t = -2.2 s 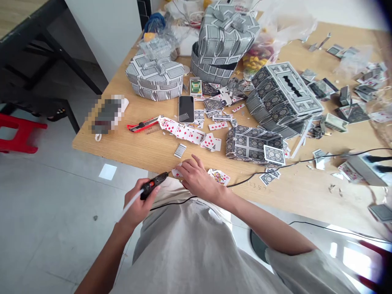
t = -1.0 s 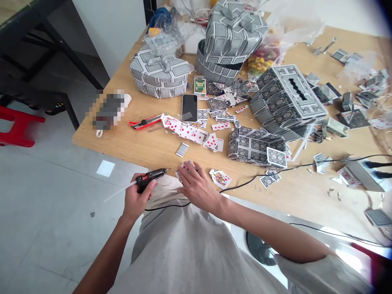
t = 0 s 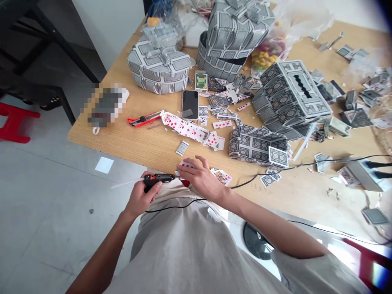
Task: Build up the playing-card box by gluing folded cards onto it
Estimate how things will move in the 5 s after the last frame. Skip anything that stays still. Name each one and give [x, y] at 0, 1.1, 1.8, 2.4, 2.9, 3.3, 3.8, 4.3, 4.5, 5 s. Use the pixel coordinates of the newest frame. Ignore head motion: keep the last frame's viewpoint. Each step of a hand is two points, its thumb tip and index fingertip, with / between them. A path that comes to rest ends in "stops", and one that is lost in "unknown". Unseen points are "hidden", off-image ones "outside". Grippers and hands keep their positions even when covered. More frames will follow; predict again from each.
black and orange hot glue gun: [157, 180] [143, 174] [146, 147] [145, 140] stops
red diamonds card piece: [186, 165] [186, 165] [186, 165] [186, 165] [186, 165] [186, 165] [186, 165] [186, 165] [186, 165] [195, 167]
left hand: [161, 182]/[155, 185] [147, 175]/[147, 177] [150, 146]/[151, 153] [161, 161]/[159, 163] [178, 186]/[181, 175] [179, 187]/[182, 178] [179, 187]/[181, 177] [180, 186]/[184, 178] [181, 182]/[184, 178] [185, 169]/[184, 168]
right hand: [185, 176]/[176, 174] [183, 174]/[178, 173] [180, 170]/[177, 169] [183, 171]/[177, 169] [181, 172]/[178, 169] [182, 172]/[177, 169] [181, 173]/[177, 168] [183, 173]/[175, 166] [204, 159]/[199, 152] [196, 171]/[193, 164]

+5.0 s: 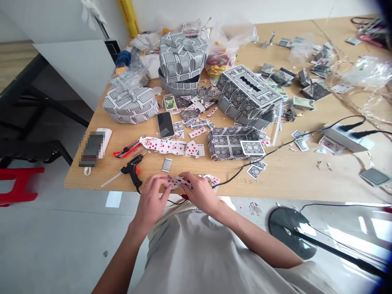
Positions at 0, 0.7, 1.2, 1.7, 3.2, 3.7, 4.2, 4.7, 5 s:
black clubs playing card: [183, 182] [178, 169] [181, 167] [178, 166] [182, 168] [199, 164] [210, 159] [215, 135] [207, 137]
red diamonds card piece: [172, 182] [176, 181] [180, 179] [183, 180] [195, 177] [212, 176] [221, 170] [228, 146] [218, 151]
face playing card: [210, 180] [204, 180] [206, 174] [202, 176] [208, 170] [208, 170] [218, 170] [227, 171] [222, 173]
left hand: [169, 185]/[168, 185] [168, 174]/[166, 170] [173, 172]/[172, 168] [174, 175]/[171, 169] [184, 178]/[181, 181] [202, 194]/[196, 171] [208, 178]/[199, 172] [217, 153]/[208, 140] [208, 156]/[202, 144]
right hand: [183, 183]/[179, 178] [208, 182]/[203, 175] [203, 171]/[206, 167] [203, 175]/[204, 171] [196, 176]/[198, 188] [206, 177]/[205, 176] [215, 171]/[208, 171] [221, 180]/[216, 180] [222, 176]/[220, 170]

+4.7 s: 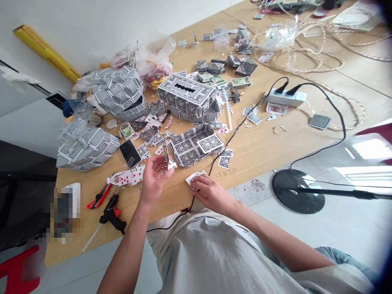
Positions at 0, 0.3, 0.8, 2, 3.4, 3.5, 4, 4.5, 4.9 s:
black clubs playing card: [166, 152] [161, 156] [158, 177] [157, 144] stops
red diamonds card piece: [171, 164] [168, 170] [162, 193] [159, 156] stops
face playing card: [195, 178] [194, 180] [194, 178] [194, 176] [200, 145] [201, 145] [201, 147] [202, 148] hidden
patterned-back playing card: [210, 144] [210, 144] [210, 144] [210, 144] [217, 134] stops
left hand: [174, 169]/[164, 158] [169, 174]/[161, 164] [160, 200]/[159, 187] [181, 182]/[187, 174] [211, 148]/[205, 148] [211, 148]/[206, 148] [211, 151]/[205, 151] [204, 149]/[206, 144] [202, 162]/[207, 152]
right hand: [193, 190]/[189, 191] [196, 183]/[191, 178] [193, 183]/[192, 174] [190, 178]/[199, 176] [221, 142]/[216, 136] stops

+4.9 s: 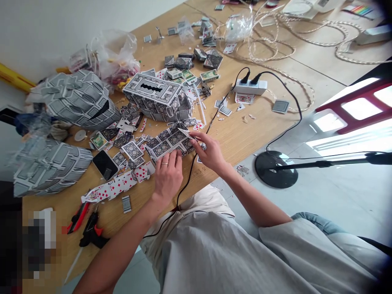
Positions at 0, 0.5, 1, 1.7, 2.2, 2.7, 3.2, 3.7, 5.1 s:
patterned-back playing card: [187, 134] [184, 140] [183, 144] stops
small red-pip card piece: [141, 173] [141, 173] [141, 173] [141, 174] [154, 155] [157, 155] [177, 144] [162, 157] [164, 161]
left hand: [178, 163]/[182, 152] [182, 168]/[184, 155] [184, 167]/[186, 156] [138, 182]/[139, 169] [159, 165]/[156, 164] [160, 166]/[155, 163] [179, 202]/[176, 183] [155, 165]/[156, 156] [160, 172]/[164, 166]
right hand: [191, 141]/[188, 136] [188, 146]/[185, 139] [186, 151]/[185, 141] [186, 151]/[185, 142] [183, 154]/[183, 143] [163, 162]/[161, 149] [169, 153]/[169, 149] [165, 161]/[160, 154] [172, 166]/[166, 168]

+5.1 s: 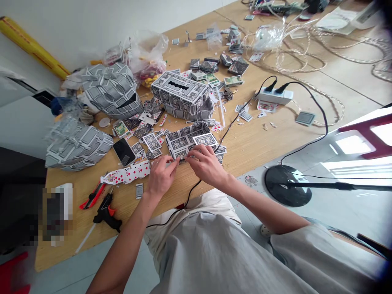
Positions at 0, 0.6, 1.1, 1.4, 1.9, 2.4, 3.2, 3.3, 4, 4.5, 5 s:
black clubs playing card: [152, 142] [152, 142] [150, 138] [157, 146] [152, 170] [164, 189] [171, 210] [172, 209] [173, 209] [171, 196] [174, 198]
red diamonds card piece: [154, 154] [154, 154] [154, 149] [159, 159] [161, 180] [153, 202] [162, 221] [163, 221] [165, 219] [157, 220] [148, 198]
patterned-back playing card: [205, 140] [205, 140] [205, 140] [205, 140] [204, 142] [202, 148] stops
left hand: [177, 164]/[181, 160] [177, 165]/[180, 160] [154, 155]/[152, 141] [161, 167]/[154, 149] [162, 184]/[154, 170] [153, 200]/[162, 197] [170, 217]/[168, 218] [170, 219]/[169, 220] [173, 222]/[170, 218] [156, 215]/[150, 216] [153, 200]/[152, 190]
right hand: [189, 160]/[183, 161] [191, 165]/[182, 160] [185, 173]/[177, 173] [191, 171]/[186, 170] [205, 145]/[209, 130] [186, 171]/[182, 158] [174, 211]/[169, 211] [176, 214]/[171, 213] [178, 218]/[172, 217] [168, 203]/[165, 193] [168, 200]/[166, 188]

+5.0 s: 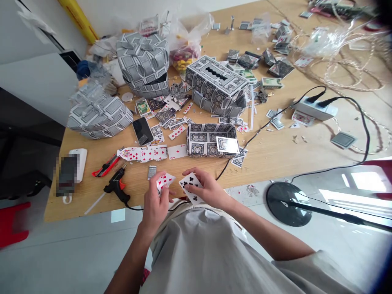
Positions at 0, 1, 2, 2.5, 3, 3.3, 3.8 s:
black clubs playing card: [192, 187] [185, 166] [193, 167] stops
red diamonds card piece: [165, 181] [155, 178] [189, 133] [189, 137] [198, 140] [194, 143] [193, 144]
left hand: [168, 185]/[167, 174] [160, 180]/[157, 174] [186, 135]/[185, 134] [183, 140]/[187, 139] [192, 142]/[192, 144] [191, 144]/[188, 143] [191, 140]/[186, 141]
right hand: [184, 188]/[183, 176] [188, 176]/[183, 160] [215, 170]/[207, 168] [222, 155]/[221, 147] [220, 153]/[218, 148] [223, 150]/[221, 147] [224, 147]/[221, 147]

